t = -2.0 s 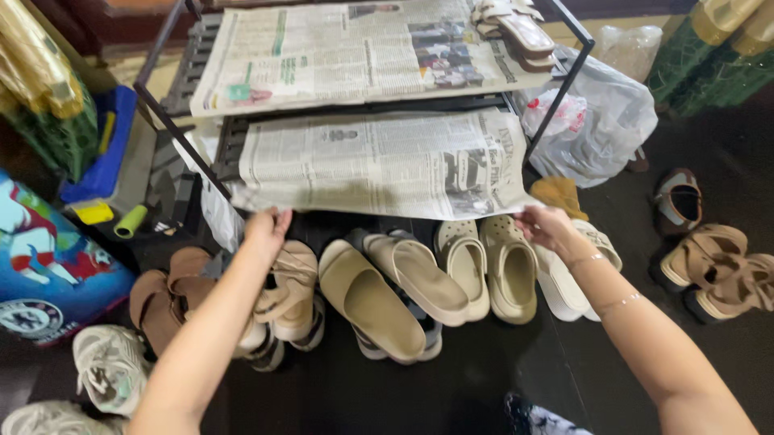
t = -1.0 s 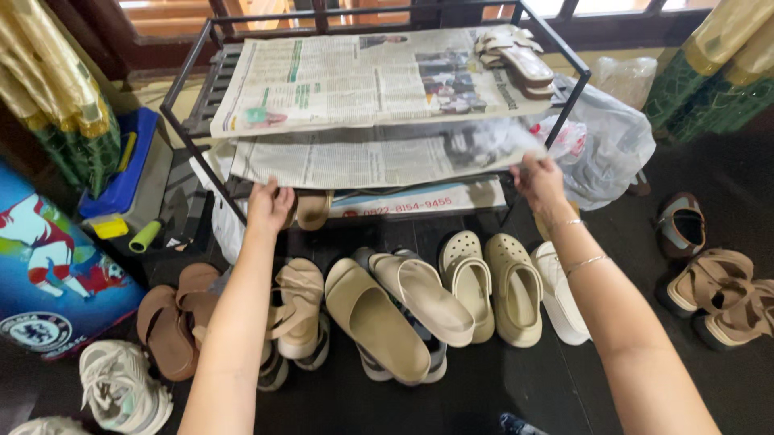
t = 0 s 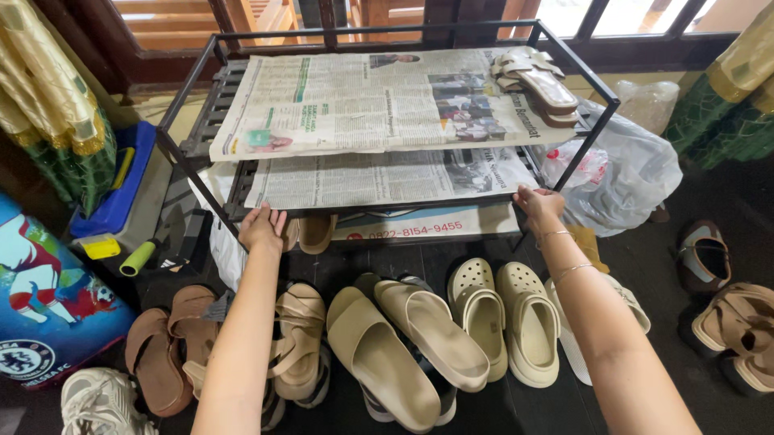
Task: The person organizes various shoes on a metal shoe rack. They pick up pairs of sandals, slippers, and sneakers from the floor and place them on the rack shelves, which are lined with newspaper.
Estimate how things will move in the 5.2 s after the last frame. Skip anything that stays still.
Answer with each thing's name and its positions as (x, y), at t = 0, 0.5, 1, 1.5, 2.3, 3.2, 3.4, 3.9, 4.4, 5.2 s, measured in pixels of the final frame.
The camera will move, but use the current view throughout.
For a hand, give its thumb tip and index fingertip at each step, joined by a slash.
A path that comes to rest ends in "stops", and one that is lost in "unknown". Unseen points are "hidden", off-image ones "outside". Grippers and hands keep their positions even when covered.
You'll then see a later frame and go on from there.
newspaper sheet with color pictures: (389, 99) (389, 99) (389, 99) (377, 99) (377, 106) (374, 98) (379, 104) (379, 107) (373, 128) (392, 260)
cream H-strap sandals: (538, 85) (538, 85) (534, 79) (529, 77) (634, 182) (505, 299) (507, 306) stops
left hand: (266, 205)/(261, 208) (260, 207)/(245, 220) (291, 173)/(276, 155) (301, 177)/(296, 145) (293, 179)/(292, 145) (289, 177)/(288, 151) (290, 160)/(292, 156) (272, 166)/(289, 157) (263, 196)/(278, 188) (290, 314)/(297, 310)
right hand: (521, 183)/(527, 188) (540, 179)/(557, 190) (540, 107)/(579, 80) (531, 102)/(553, 79) (660, 270)/(699, 244) (526, 356)/(542, 325) (538, 335)/(560, 310) (539, 196)/(559, 165) (533, 163)/(534, 154) (560, 316)/(561, 312)

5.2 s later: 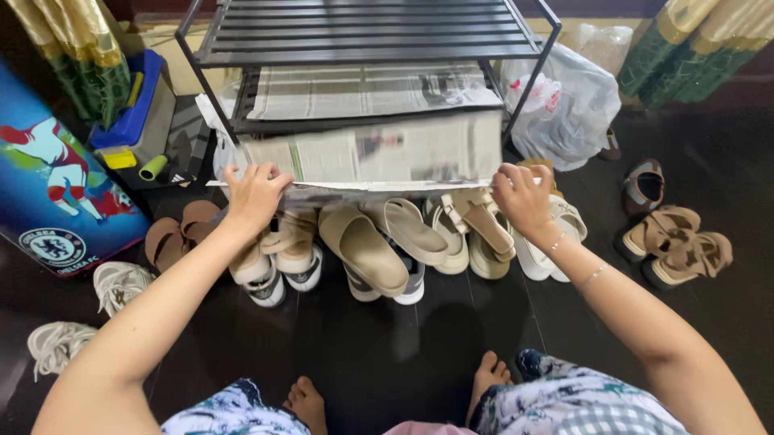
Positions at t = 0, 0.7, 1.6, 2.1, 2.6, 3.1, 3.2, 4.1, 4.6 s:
newspaper sheet with color pictures: (369, 155) (379, 133) (377, 99) (360, 43) (354, 15) outside outside (369, 2) outside
left hand: (282, 185)/(289, 183) (251, 87)/(252, 95) (254, 55)/(258, 49) outside outside (279, 49)/(259, 27) (297, 64)/(266, 32) (324, 95)/(284, 53) (322, 95)/(281, 49)
right hand: (497, 184)/(497, 178) (521, 63)/(522, 65) (510, 62)/(506, 54) outside outside (463, 48)/(474, 25) (448, 64)/(468, 27) (429, 95)/(458, 58) (431, 94)/(463, 55)

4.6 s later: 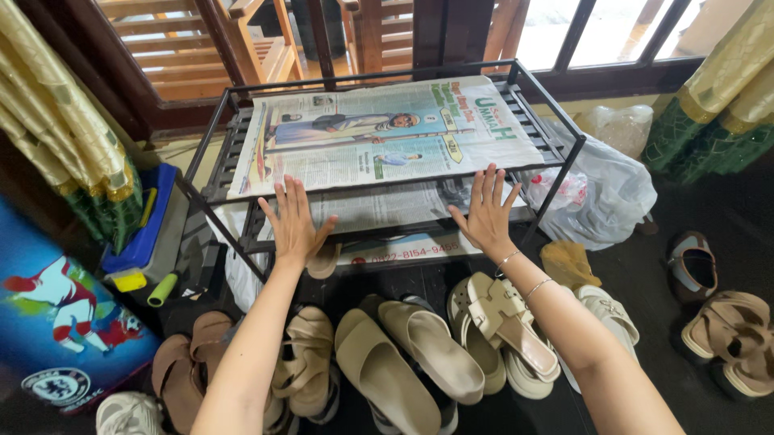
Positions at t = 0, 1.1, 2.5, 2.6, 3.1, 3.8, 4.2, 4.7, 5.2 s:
newspaper sheet with color pictures: (385, 135) (396, 219) stops
pair of beige slides: (409, 360) (409, 360) (409, 360) (409, 360) (409, 360) (409, 360) (401, 352) (377, 330) (423, 215)
left hand: (336, 218)/(294, 181) (308, 375)/(311, 329) (296, 354)/(299, 346) (299, 354)/(302, 348) (343, 328)/(344, 321) (398, 339)/(398, 333) (392, 332)/(385, 331) (375, 318)/(380, 305) (413, 195)/(421, 183)
right hand: (450, 207)/(482, 171) (541, 336)/(540, 315) (556, 329)/(560, 319) (572, 335)/(575, 324) (573, 344)/(576, 333) (499, 351)/(495, 343) (495, 351)/(492, 339) (493, 336)/(489, 331) (523, 199)/(521, 190)

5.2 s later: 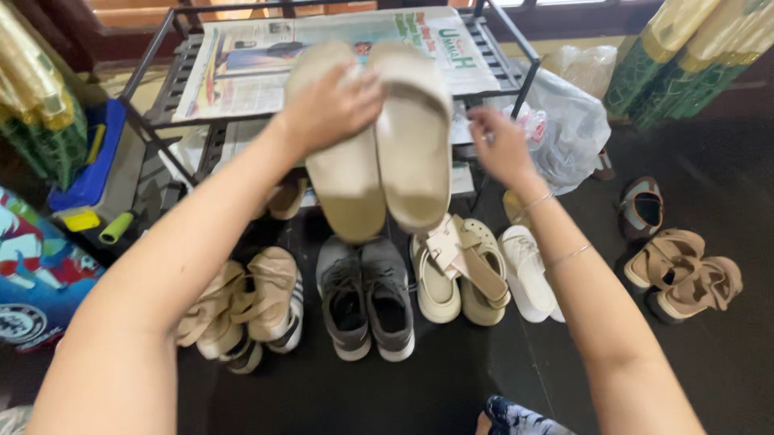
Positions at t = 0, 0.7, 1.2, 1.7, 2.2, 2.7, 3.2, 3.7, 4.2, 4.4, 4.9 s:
pair of beige slides: (375, 139) (451, 44) (438, 44) (437, 52) (444, 34) (439, 45) (447, 52) stops
left hand: (362, 113)/(370, 101) (438, 3)/(443, 5) (432, 1)/(435, 4) (429, 16)/(459, 10) (432, 88)/(428, 70) (435, 95)/(428, 84) (445, 153)/(435, 110) (513, 201)/(523, 164) (587, 226)/(596, 210) (581, 249)/(580, 220) (600, 269)/(581, 220)
right hand: (473, 124)/(472, 115) (571, 70)/(571, 66) (575, 76)/(574, 72) (548, 77)/(551, 71) (483, 78)/(485, 63) (480, 94)/(481, 78) (509, 142)/(527, 109) (592, 240)/(613, 214) (616, 223)/(632, 202) (609, 206)/(620, 185) (596, 165)/(597, 152)

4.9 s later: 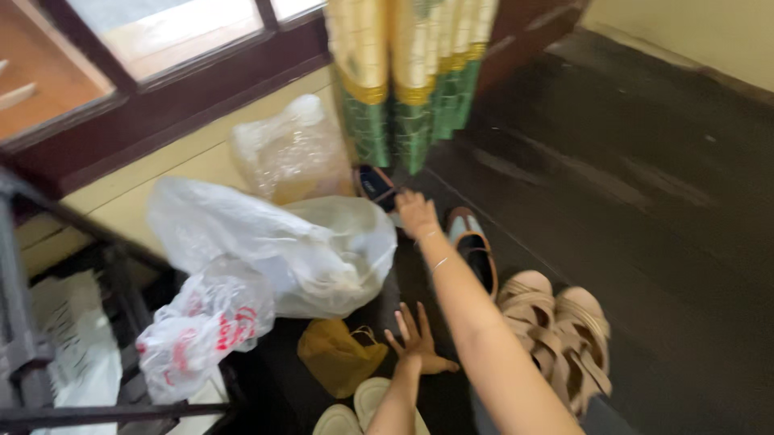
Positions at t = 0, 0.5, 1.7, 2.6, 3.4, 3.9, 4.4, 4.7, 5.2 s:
brown and blue Mary Jane shoe: (380, 191) (403, 209) (417, 285) outside outside outside hidden hidden outside
brown and blue Mary Jane shoe: (472, 250) (472, 250) (459, 244) outside outside outside hidden outside outside
left hand: (459, 372)/(416, 304) (453, 365)/(412, 299) (331, 417)/(311, 358) outside outside outside outside outside outside
right hand: (406, 214)/(400, 196) (401, 189)/(410, 184) (435, 262)/(447, 260) outside outside outside unknown

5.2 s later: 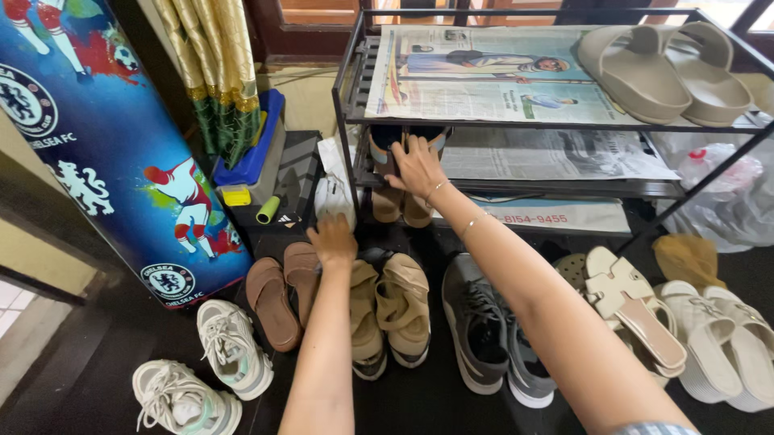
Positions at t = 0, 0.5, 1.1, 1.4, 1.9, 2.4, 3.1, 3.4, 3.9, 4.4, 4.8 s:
cream H-strap sandals: (633, 308) (633, 308) (633, 308) (633, 308) (633, 308) (633, 308) (623, 309) (620, 306) (621, 315) (700, 220) outside
left hand: (345, 232)/(340, 218) (339, 234)/(337, 225) (339, 237)/(335, 223) (339, 240)/(335, 227) (390, 274)/(369, 233) (478, 312)/(467, 293) (464, 311)/(455, 293) (458, 311)/(448, 294) (446, 310)/(436, 294) (462, 307)/(453, 290) (626, 173)/(620, 164)
right hand: (389, 178)/(398, 147) (378, 171)/(388, 143) (378, 180)/(391, 132) (404, 206)/(410, 161) (582, 294)/(566, 253) (646, 394)/(633, 367) (626, 361)/(658, 335) (631, 358)/(655, 340) (650, 360)/(668, 330) (724, 272)/(763, 237) outside

